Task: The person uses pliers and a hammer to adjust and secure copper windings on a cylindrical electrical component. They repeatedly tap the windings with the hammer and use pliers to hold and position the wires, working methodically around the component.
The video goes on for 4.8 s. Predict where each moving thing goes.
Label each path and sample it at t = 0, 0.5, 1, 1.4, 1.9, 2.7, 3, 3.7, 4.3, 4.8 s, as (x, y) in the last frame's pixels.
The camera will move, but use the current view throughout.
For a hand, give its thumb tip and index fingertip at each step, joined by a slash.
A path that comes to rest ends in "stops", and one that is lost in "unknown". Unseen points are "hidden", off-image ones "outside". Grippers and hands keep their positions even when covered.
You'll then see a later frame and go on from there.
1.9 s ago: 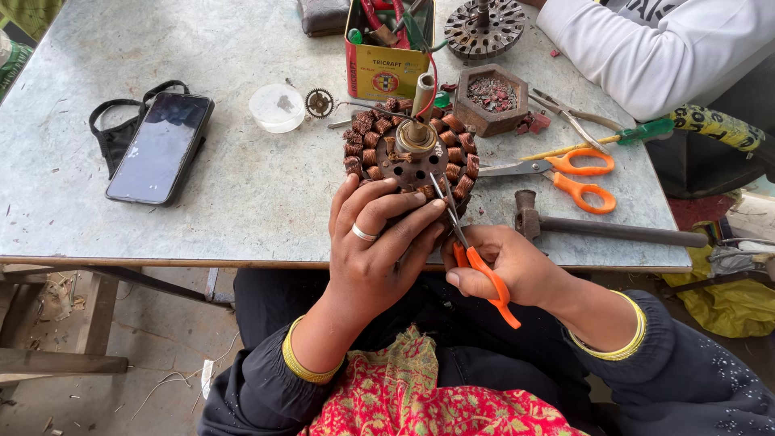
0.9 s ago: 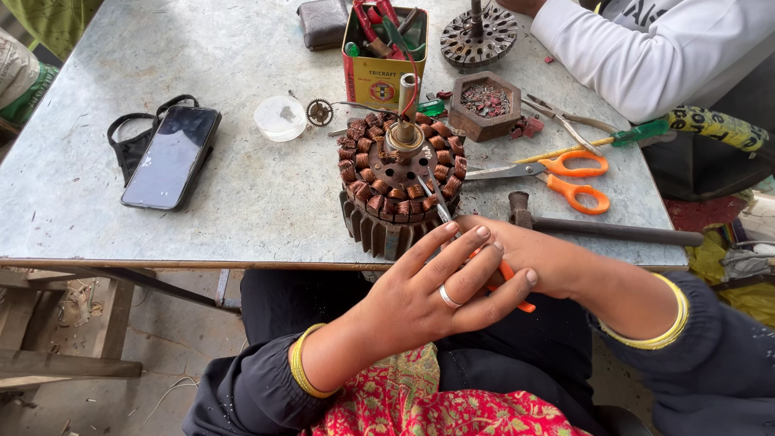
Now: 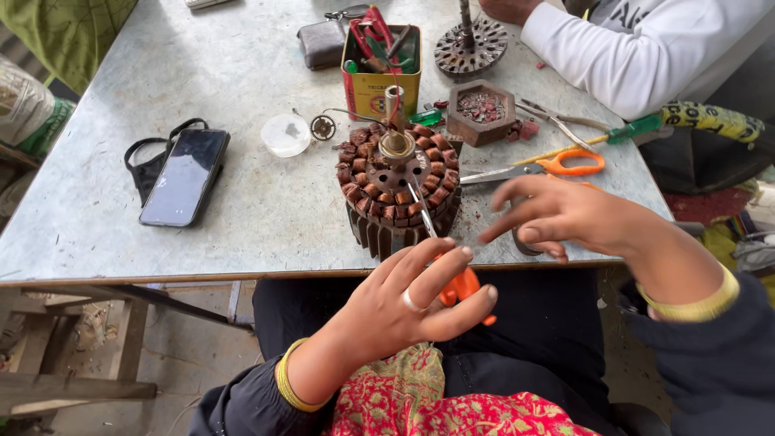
small orange-handled scissors: (441, 252) (416, 264) (407, 259) (401, 266) (398, 271) (387, 265) (377, 265) (375, 263) (377, 272) (370, 269)
claw hammer: (569, 245) (564, 229) (556, 234) (542, 227) (469, 208) (510, 168) (499, 167) (504, 213) (469, 210) (532, 202)
left hand: (467, 289)/(494, 292) (456, 302)/(450, 317) (460, 316)/(444, 314) (449, 336)/(434, 311) (439, 349)/(421, 312) (416, 356)/(398, 312) (407, 358)/(386, 309) (409, 342)/(397, 299) (416, 309)/(397, 309) (390, 293)/(378, 292)
right hand: (523, 235)/(500, 212) (575, 241)/(582, 203) (568, 242)/(577, 227) (546, 244)/(566, 210) (503, 237)/(496, 200) (515, 198)/(515, 179) (503, 212)/(505, 175) (511, 236)/(519, 196) (487, 241)/(479, 196) (531, 215)/(533, 177)

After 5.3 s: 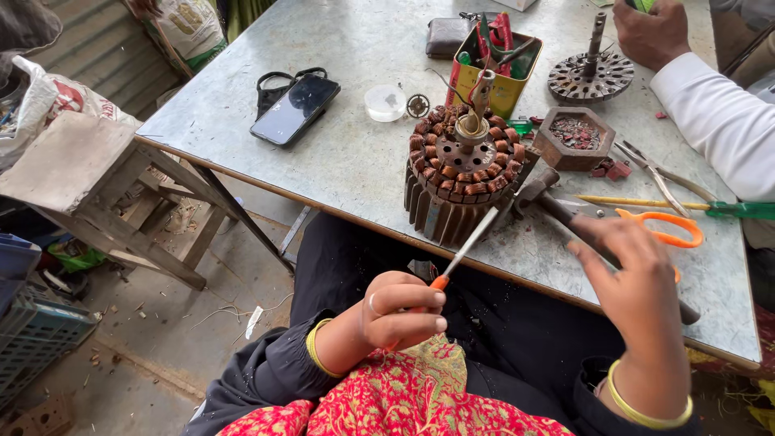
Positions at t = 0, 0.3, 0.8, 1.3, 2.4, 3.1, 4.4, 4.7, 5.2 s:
small orange-handled scissors: (442, 279) (498, 275) (521, 269) (545, 275) (513, 268) (485, 269) (499, 257) (508, 253) (520, 261)
claw hammer: (587, 236) (608, 241) stops
left hand: (442, 317)/(442, 320) (485, 325)/(509, 326) (516, 349)/(533, 322) (461, 249)/(419, 184) (457, 205)/(423, 119) (466, 204)/(428, 119) (470, 208)/(432, 125) stops
right hand: (572, 250)/(580, 223) (516, 321)/(509, 291) (507, 307)/(499, 254) (534, 303)/(522, 262) (540, 294)/(498, 283) (468, 290)/(471, 274) (504, 271)/(480, 268) (516, 266)/(493, 266) (509, 285)/(512, 272)

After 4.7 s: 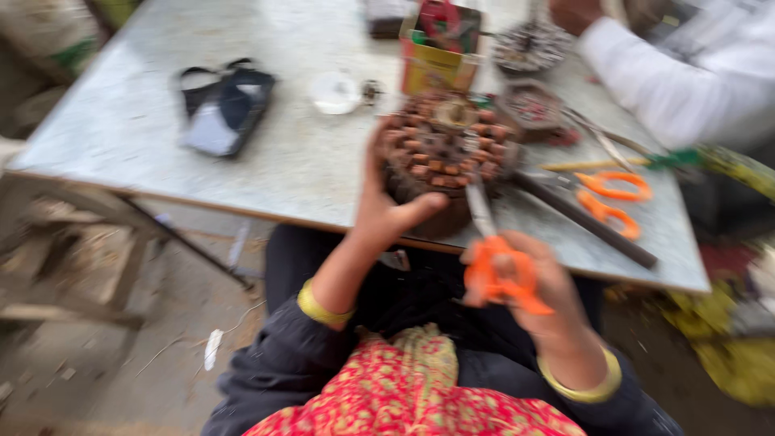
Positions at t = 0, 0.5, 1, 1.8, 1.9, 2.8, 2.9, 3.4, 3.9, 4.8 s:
small orange-handled scissors: (490, 242) (496, 246) (500, 238) (494, 241) (496, 243) (464, 242) (459, 244) (441, 241) (434, 241) (434, 242)
claw hammer: (569, 211) (569, 211) (569, 211) (569, 211) (569, 211) (573, 218) (570, 218) (571, 220) (621, 213) (528, 203)
motor body with copper windings: (444, 157) (443, 162) (454, 163) (470, 157) stops
left hand: (445, 201)/(388, 116) (447, 204)/(390, 117) (454, 200)/(395, 118) (518, 353)/(539, 298) (525, 309)/(558, 309) (509, 302)/(493, 322) (493, 311)/(472, 313) (454, 298)/(437, 311) (435, 294)/(421, 309) (436, 291)/(417, 301)
right hand: (505, 257)/(474, 256) (490, 272)/(488, 257) (516, 253)/(480, 257) (502, 253)/(484, 220) (497, 254)/(489, 211) (566, 249)/(578, 223) (567, 247)/(580, 220) (589, 242)/(600, 222) (625, 273)/(648, 214) (565, 260)/(568, 207)

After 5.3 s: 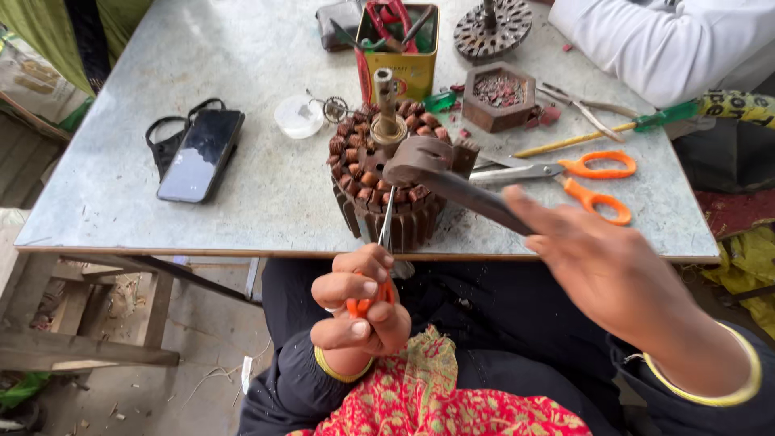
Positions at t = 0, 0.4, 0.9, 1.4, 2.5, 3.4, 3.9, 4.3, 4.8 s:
small orange-handled scissors: (380, 258) (378, 256) (372, 259) (362, 258) (344, 255) (326, 261) (319, 244) (344, 295) (364, 290)
claw hammer: (484, 203) (485, 201) (550, 172) (506, 190) (475, 204) stops
left hand: (385, 309)/(364, 319) (385, 309)/(364, 320) (379, 309)/(354, 319) (383, 303)/(347, 299) (311, 277)/(312, 273) (279, 295)/(281, 285) (254, 268)/(259, 244) (352, 344)/(349, 352) (367, 337)/(373, 333)
right hand: (540, 252)/(525, 205) (532, 246)/(515, 203) (574, 241)/(585, 180) (524, 247)/(523, 195) (510, 253)/(499, 205) (506, 254)/(498, 204) (502, 252)/(497, 200) (503, 253)/(496, 202) (510, 253)/(507, 203)

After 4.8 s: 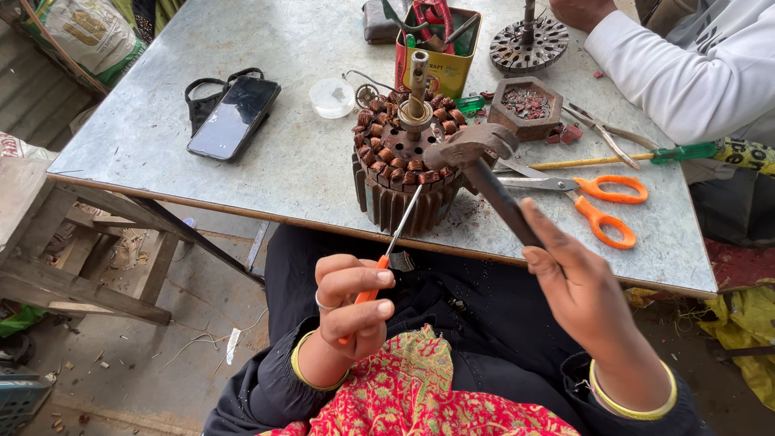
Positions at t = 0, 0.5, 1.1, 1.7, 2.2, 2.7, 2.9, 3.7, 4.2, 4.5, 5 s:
small orange-handled scissors: (384, 260) (410, 257) (422, 262) (253, 292) (217, 278) (216, 260) (205, 259) (323, 271) (282, 266) (385, 305) (383, 290)
large orange-handled scissors: (575, 189) (575, 189) (568, 181) (492, 235) (385, 292) (361, 297) (358, 302) (386, 314) (431, 257) (415, 278) (405, 273)
claw hammer: (499, 199) (564, 262) (549, 233) stops
left hand: (379, 306)/(386, 302) (399, 300)/(408, 292) (449, 316)/(456, 301) (315, 286)/(299, 247) (283, 297)/(292, 261) (277, 268)/(281, 234) (270, 267)/(274, 231) (381, 296)/(388, 259) (346, 288)/(308, 223) (410, 317)/(408, 298) (408, 298)/(416, 276)
right hand: (527, 255)/(532, 204) (602, 288)/(592, 253) (581, 216)/(591, 181) (533, 269)/(524, 261) (438, 313)/(431, 312) (433, 315)/(413, 289) (428, 315)/(409, 295) (417, 326)/(403, 304) (474, 288)/(459, 256) (456, 298)/(446, 270) (425, 306)/(424, 252)

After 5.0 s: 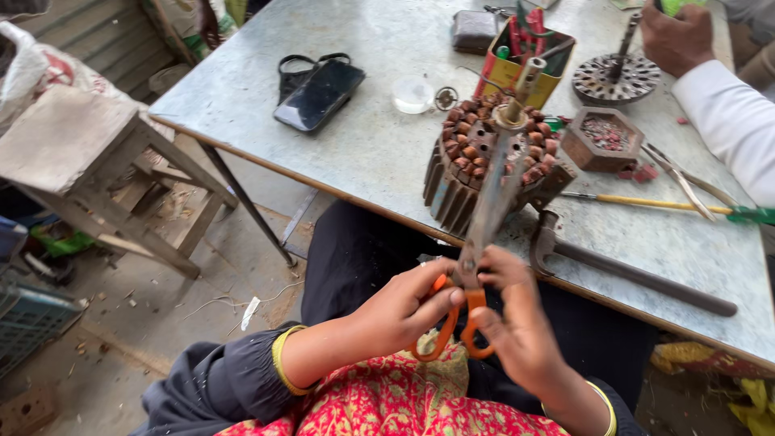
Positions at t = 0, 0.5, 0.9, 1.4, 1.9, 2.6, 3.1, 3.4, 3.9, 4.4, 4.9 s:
small orange-handled scissors: (436, 285) (461, 334) (466, 345) (455, 338) (453, 338) (411, 286) (318, 206) (331, 218) (427, 255) (440, 246) (385, 207)
large orange-handled scissors: (467, 271) (529, 315) (544, 325) (529, 314) (514, 309) (445, 266) (674, 192) (608, 212) (584, 199) stops
left hand: (461, 297)/(470, 278) (477, 351)/(491, 345) (483, 362)/(495, 357) (475, 352)/(491, 342) (474, 352)/(488, 347) (435, 292)/(452, 284) (323, 209)/(329, 177) (295, 224)/(302, 175) (412, 291)/(413, 258) (412, 261)/(419, 233) (348, 207)/(368, 180)
right hand: (477, 309)/(484, 256) (598, 284)/(607, 244) (641, 276)/(612, 280) (554, 299)/(560, 283) (561, 306)/(572, 287) (459, 344)/(450, 277) (674, 260)/(676, 236) (652, 261)/(647, 228) (584, 290)/(591, 252) (528, 222)/(564, 152) (518, 203)/(516, 155)

